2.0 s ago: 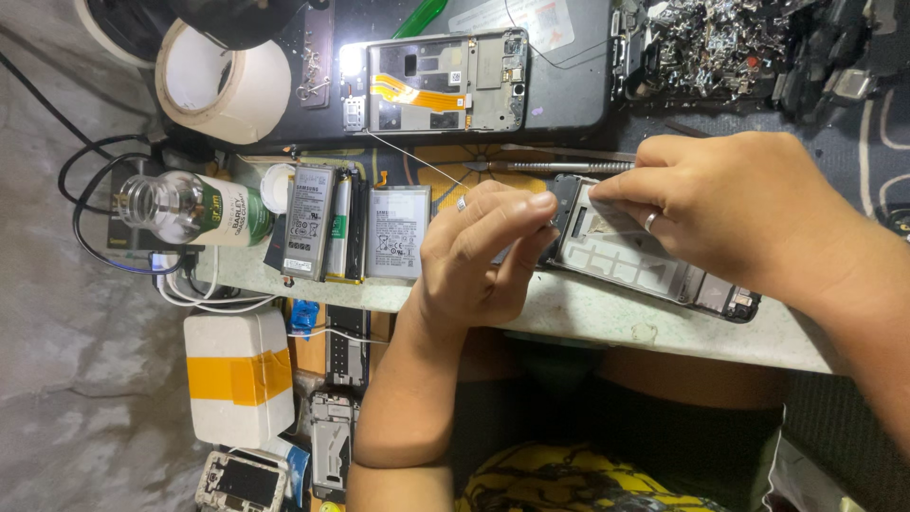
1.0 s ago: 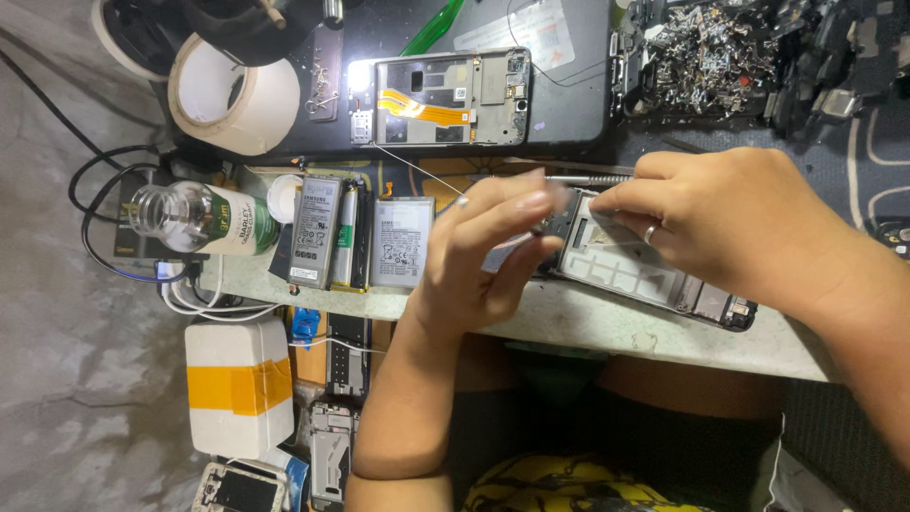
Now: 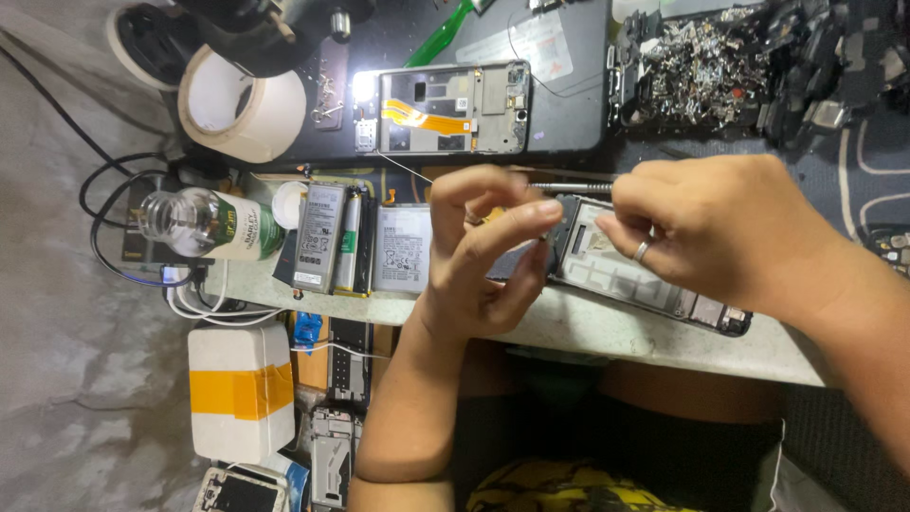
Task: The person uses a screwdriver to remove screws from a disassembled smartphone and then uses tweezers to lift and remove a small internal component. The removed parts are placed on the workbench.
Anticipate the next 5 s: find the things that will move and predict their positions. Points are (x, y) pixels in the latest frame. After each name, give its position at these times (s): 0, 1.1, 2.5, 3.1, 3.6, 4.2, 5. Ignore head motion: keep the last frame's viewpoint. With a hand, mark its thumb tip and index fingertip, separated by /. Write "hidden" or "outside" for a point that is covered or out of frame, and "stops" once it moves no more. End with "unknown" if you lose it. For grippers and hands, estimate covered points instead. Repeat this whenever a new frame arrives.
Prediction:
left hand: (547, 234)/(545, 207) (540, 223)/(501, 181) (529, 211)/(498, 184) (534, 217)/(504, 196) (545, 235)/(527, 218) (545, 227)/(516, 213) (539, 229)/(535, 210)
right hand: (609, 227)/(643, 224) (589, 258)/(565, 220) (588, 270)/(583, 228) (604, 267)/(584, 229) (602, 267)/(572, 228) (600, 280)/(576, 228) (596, 278)/(570, 227)

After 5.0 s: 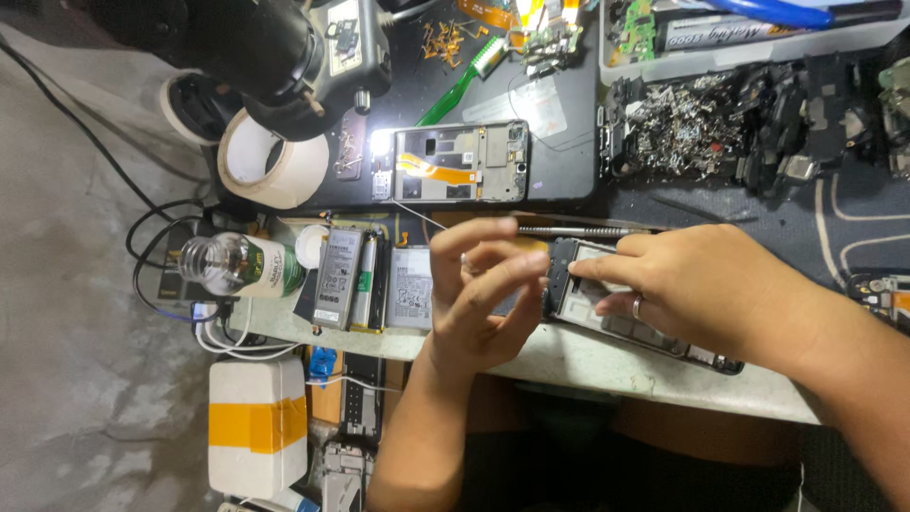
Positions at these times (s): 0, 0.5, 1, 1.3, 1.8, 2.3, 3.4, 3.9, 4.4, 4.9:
opened smartphone chassis with black end cover: (640, 316) (640, 311) (636, 310) (634, 313) (633, 307) (633, 307) (612, 291) stops
precision screwdriver with red cap: hidden hidden (514, 263) (508, 265) (503, 261) (508, 260) (510, 269) (519, 277) (517, 283) (515, 289)
left hand: (540, 268)/(534, 252) (541, 278)/(535, 254) (540, 273)/(528, 242) (551, 271)/(527, 242) (535, 275)/(470, 235) (535, 276)/(469, 235) (536, 263)/(508, 243) (547, 278)/(512, 260) (558, 285)/(542, 263) (532, 293)/(513, 281)
right hand: (596, 314)/(570, 265) (599, 316)/(574, 268) (602, 309)/(570, 264) (599, 312)/(573, 262) (591, 307)/(574, 269) (583, 295)/(581, 275) (588, 325)/(564, 248) stops

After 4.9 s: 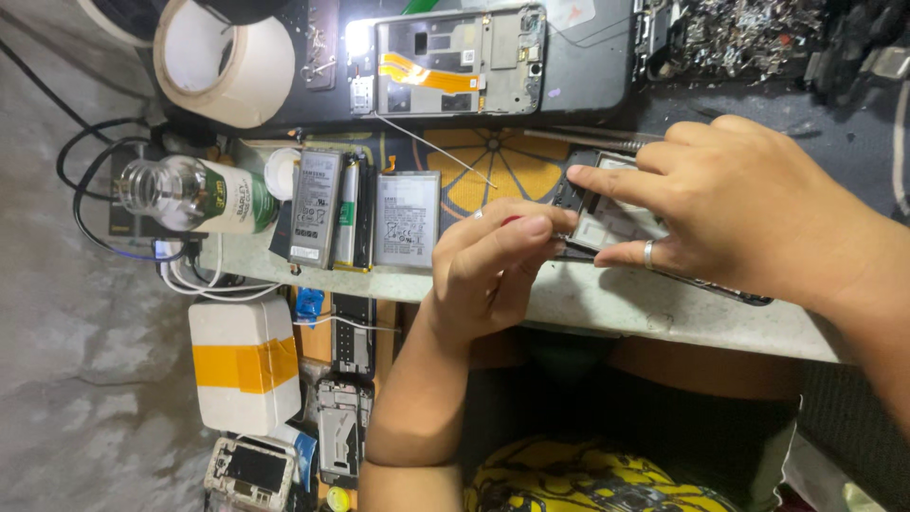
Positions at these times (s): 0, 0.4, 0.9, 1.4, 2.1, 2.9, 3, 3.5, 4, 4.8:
opened smartphone chassis with black end cover: (637, 225) (641, 225) (643, 229) (664, 240) (669, 234) (671, 236) (670, 234) (664, 253) (648, 224) (658, 225)
precision screwdriver with red cap: (535, 232) (550, 234) (533, 236) (517, 237) (512, 237) (520, 233) (507, 232) (480, 245) (530, 237) (490, 215)
left hand: (552, 236)/(537, 223) (565, 238)/(549, 221) (585, 249)/(545, 221) (562, 235)/(538, 217) (557, 233)/(535, 223) (543, 229)/(498, 209) (540, 232)/(477, 212) (523, 242)/(435, 228) (566, 244)/(482, 222) (521, 214)/(442, 211)
right hand: (613, 266)/(585, 175) (615, 266)/(581, 170) (616, 264)/(584, 175) (614, 232)/(621, 190) (636, 205)/(646, 184) (673, 193)/(653, 182) (665, 195)/(648, 181) (609, 240)/(623, 224) (600, 257)/(609, 218) (687, 187)/(673, 178)

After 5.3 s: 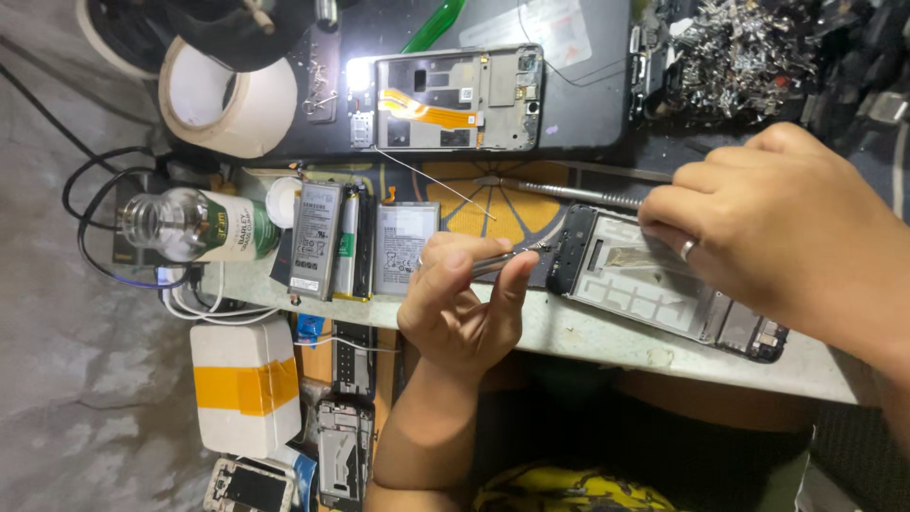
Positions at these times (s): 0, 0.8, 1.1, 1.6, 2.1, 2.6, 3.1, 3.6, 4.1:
opened smartphone chassis with black end cover: (665, 283) (702, 298) (702, 298) (702, 298) (702, 298) (671, 287) (660, 281) (648, 285) (651, 295)
precision screwdriver with red cap: (493, 262) (495, 246) (495, 235) (497, 236) (510, 238) (520, 239) (518, 243) (515, 247) (512, 251)
ribbed metal pen-shaped blade tool: (583, 195) (583, 195) (583, 195) (583, 195) (583, 195) (583, 195) (608, 202) (462, 293) (469, 333)
left hand: (532, 260)/(450, 253) (489, 255)/(453, 250) (479, 259)/(452, 266) (485, 260)/(456, 269) (482, 262)/(487, 250) (511, 245)/(512, 224) (552, 207)/(556, 193) (522, 241)/(520, 224) (521, 311)/(504, 296)
right hand: (675, 235)/(662, 221) (709, 197)/(699, 176) (798, 176)/(805, 151) (835, 284)/(862, 274) (677, 271)/(705, 267) (598, 317)/(617, 262) (598, 312)/(617, 257) (595, 309)/(627, 242) (588, 310)/(614, 233)

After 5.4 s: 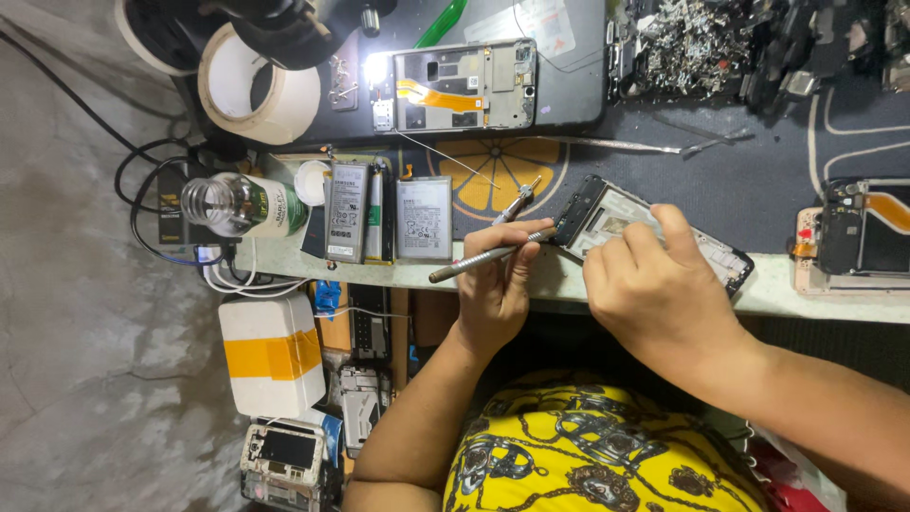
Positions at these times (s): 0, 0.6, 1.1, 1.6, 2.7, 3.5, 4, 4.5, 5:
opened smartphone chassis with black end cover: (647, 235) (646, 237) (647, 240) (647, 234) (659, 253) stops
ribbed metal pen-shaped blade tool: (491, 256) (491, 257) (492, 257) (491, 258) (569, 30) (575, 25) (571, 23) (585, 26) (576, 24)
left hand: (530, 244)/(517, 234) (531, 245)/(519, 235) (533, 246)/(520, 234) (531, 247)/(521, 238) (589, 18)/(594, 21) (606, 14)/(616, 22) (621, 27)/(615, 18) (621, 22)/(623, 25) (624, 26)/(623, 23)
right hand: (614, 276)/(621, 272) (603, 273)/(613, 275) (602, 267)/(598, 260) (615, 266)/(605, 256) (723, 80)/(715, 63) (718, 75)/(722, 50) (722, 75)/(721, 51) (732, 73)/(729, 54) (720, 78)/(715, 62)

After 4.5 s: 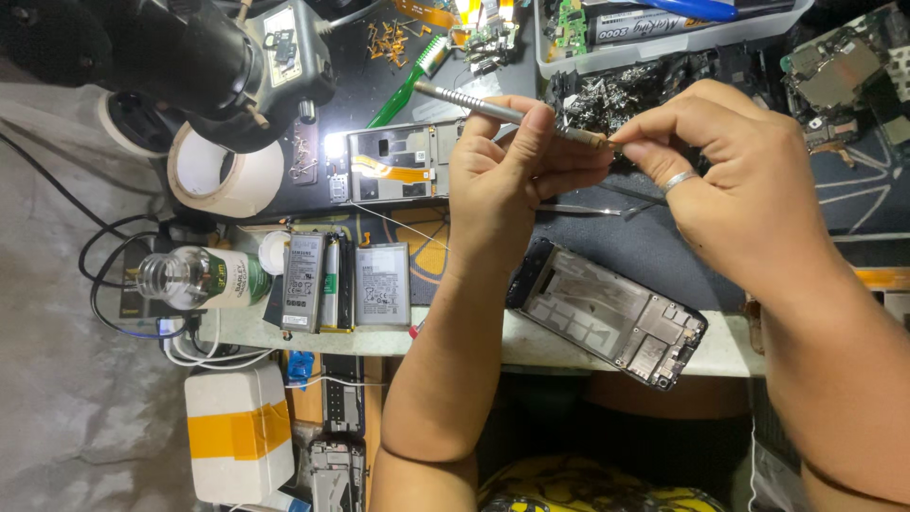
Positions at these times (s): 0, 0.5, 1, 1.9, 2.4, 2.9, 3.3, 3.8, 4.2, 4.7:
tiny phone component: (611, 144) (606, 146) (611, 144) (618, 124) (626, 128) (630, 130) (628, 132) (618, 135) (622, 131) (627, 120)
left hand: (535, 111)/(542, 112) (538, 114)/(542, 110) (540, 113)/(543, 110) (525, 114)/(538, 114) (540, 118)/(549, 113) (539, 119)/(545, 117) (542, 123)/(548, 117) (537, 114)/(550, 119) (546, 116)/(552, 115) (553, 121)/(550, 122)
right hand: (634, 149)/(628, 134) (630, 152)/(624, 139) (634, 146)/(627, 137) (639, 130)/(632, 122) (646, 130)/(640, 123) (655, 123)/(646, 125) (661, 125)/(651, 127) (662, 133)/(644, 134) (666, 130)/(644, 127) (669, 127)/(650, 122)

